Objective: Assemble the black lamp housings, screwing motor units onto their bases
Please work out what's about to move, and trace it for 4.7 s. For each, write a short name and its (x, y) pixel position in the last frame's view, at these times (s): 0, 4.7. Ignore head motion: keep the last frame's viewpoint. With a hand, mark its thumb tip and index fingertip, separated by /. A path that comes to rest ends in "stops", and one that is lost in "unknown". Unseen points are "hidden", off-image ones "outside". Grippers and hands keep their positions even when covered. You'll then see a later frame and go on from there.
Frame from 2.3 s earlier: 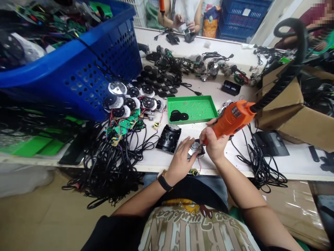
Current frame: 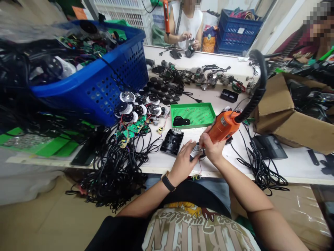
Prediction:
left hand: (198, 155)/(197, 143) (192, 160)/(195, 146)

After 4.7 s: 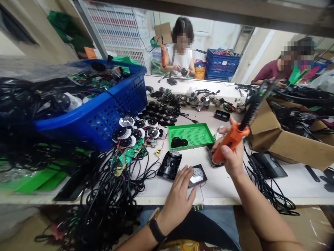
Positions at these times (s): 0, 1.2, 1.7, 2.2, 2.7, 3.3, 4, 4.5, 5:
orange electric screwdriver: hidden (262, 168) (277, 160) (267, 159) (253, 151) (239, 142) (243, 145) (249, 141) (256, 152)
left hand: (193, 185)/(195, 169) (183, 126)/(186, 127) (193, 134)/(195, 133) (178, 129)/(181, 129) (144, 146)/(144, 147) (165, 137)/(164, 138) (172, 129)/(170, 132) (177, 131)/(177, 133) (190, 181)/(194, 180)

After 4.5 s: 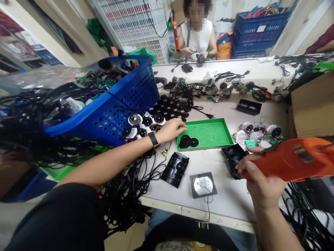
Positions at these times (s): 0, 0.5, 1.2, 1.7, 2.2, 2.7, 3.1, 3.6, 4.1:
orange electric screwdriver: (292, 162) (313, 217) (293, 242) (291, 242) (290, 233) (292, 228) (273, 194) (262, 191) (242, 175)
left hand: (186, 129)/(186, 131) (192, 199)/(197, 200) (189, 207)/(195, 207) (189, 207)/(195, 206) (191, 206)/(196, 204) (187, 209)/(191, 196) (189, 214)/(190, 199) (200, 201)/(200, 185) (205, 199)/(203, 177)
right hand: (246, 160)/(249, 152) (267, 206)/(260, 186) (242, 223)/(234, 199) (239, 222)/(232, 204) (240, 221)/(237, 225) (241, 215)/(238, 206) (225, 186)/(229, 181) (216, 186)/(219, 178) (202, 180)/(208, 172)

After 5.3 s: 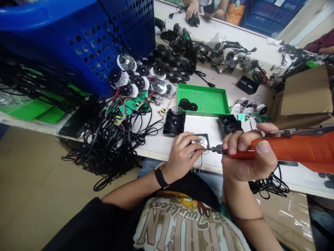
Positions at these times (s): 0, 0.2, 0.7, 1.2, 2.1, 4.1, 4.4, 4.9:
orange electric screwdriver: (290, 148) (290, 148) (288, 148) (275, 130) (270, 139) (233, 123) (226, 119) (217, 120)
left hand: (204, 150)/(204, 149) (204, 149)/(203, 149) (205, 149)/(202, 148) (202, 149)/(201, 135) stops
right hand: (258, 142)/(262, 129) (257, 142)/(260, 129) (254, 140)/(258, 129) (227, 128)/(227, 131) (226, 134)/(228, 127) (200, 131)/(203, 128) (202, 128)/(204, 126) (197, 133)/(201, 130)

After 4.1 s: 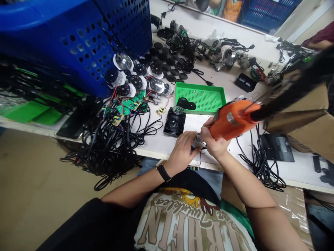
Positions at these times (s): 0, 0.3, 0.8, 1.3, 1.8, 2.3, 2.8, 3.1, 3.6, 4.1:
orange electric screwdriver: (231, 121) (223, 117) (215, 118) (261, 119) (248, 115) (269, 118) (270, 117) (269, 117) (266, 119) (281, 135)
white motor unit with wires: (198, 142) (199, 143) (200, 142) (201, 141) (205, 141) (197, 154) (199, 157) (197, 159) (200, 148) (198, 160)
left hand: (201, 147)/(200, 134) (201, 147)/(199, 135) (200, 147)/(200, 134) (202, 144)/(203, 133) (203, 141)/(204, 136) (197, 156)/(194, 145) (199, 160)/(196, 149) (197, 163)/(195, 151) (192, 147)/(204, 142) (188, 162)/(201, 162)
right hand: (199, 130)/(201, 127) (200, 127)/(202, 124) (195, 131)/(199, 129) (231, 119)/(232, 112) (220, 119)/(218, 116) (233, 122)/(233, 114) (235, 124)/(235, 116) (234, 124)/(231, 117) (234, 123)/(234, 114) (241, 135)/(244, 125)

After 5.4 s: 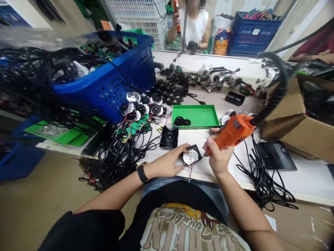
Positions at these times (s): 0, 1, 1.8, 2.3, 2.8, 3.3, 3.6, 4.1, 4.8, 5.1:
orange electric screwdriver: (232, 133) (234, 130) (230, 139) (222, 113) (198, 95) stops
black square base plate: (192, 154) (191, 154) (191, 154) (191, 154) (191, 154) (191, 154) (191, 154) (190, 153) (189, 163) (189, 163)
black perforated disc: (186, 122) (193, 122) (186, 156) (168, 165) (165, 171) (168, 169) (168, 162) (178, 157) (188, 157) (190, 158)
left hand: (182, 167)/(191, 155) (194, 127)/(192, 119) (191, 169)/(189, 152) (173, 177)/(170, 159) (168, 185)/(167, 164) (172, 180)/(170, 162) (172, 171)/(170, 156) (182, 166)/(179, 153) (192, 162)/(192, 150) (194, 163)/(194, 152)
right hand: (207, 137)/(210, 134) (210, 136)/(214, 132) (203, 145)/(210, 137) (214, 144)/(231, 128) (188, 178)/(188, 180) (199, 193)/(198, 191) (197, 201)/(193, 190) (190, 163)/(188, 148) (191, 165)/(188, 151) (194, 166)/(194, 146)

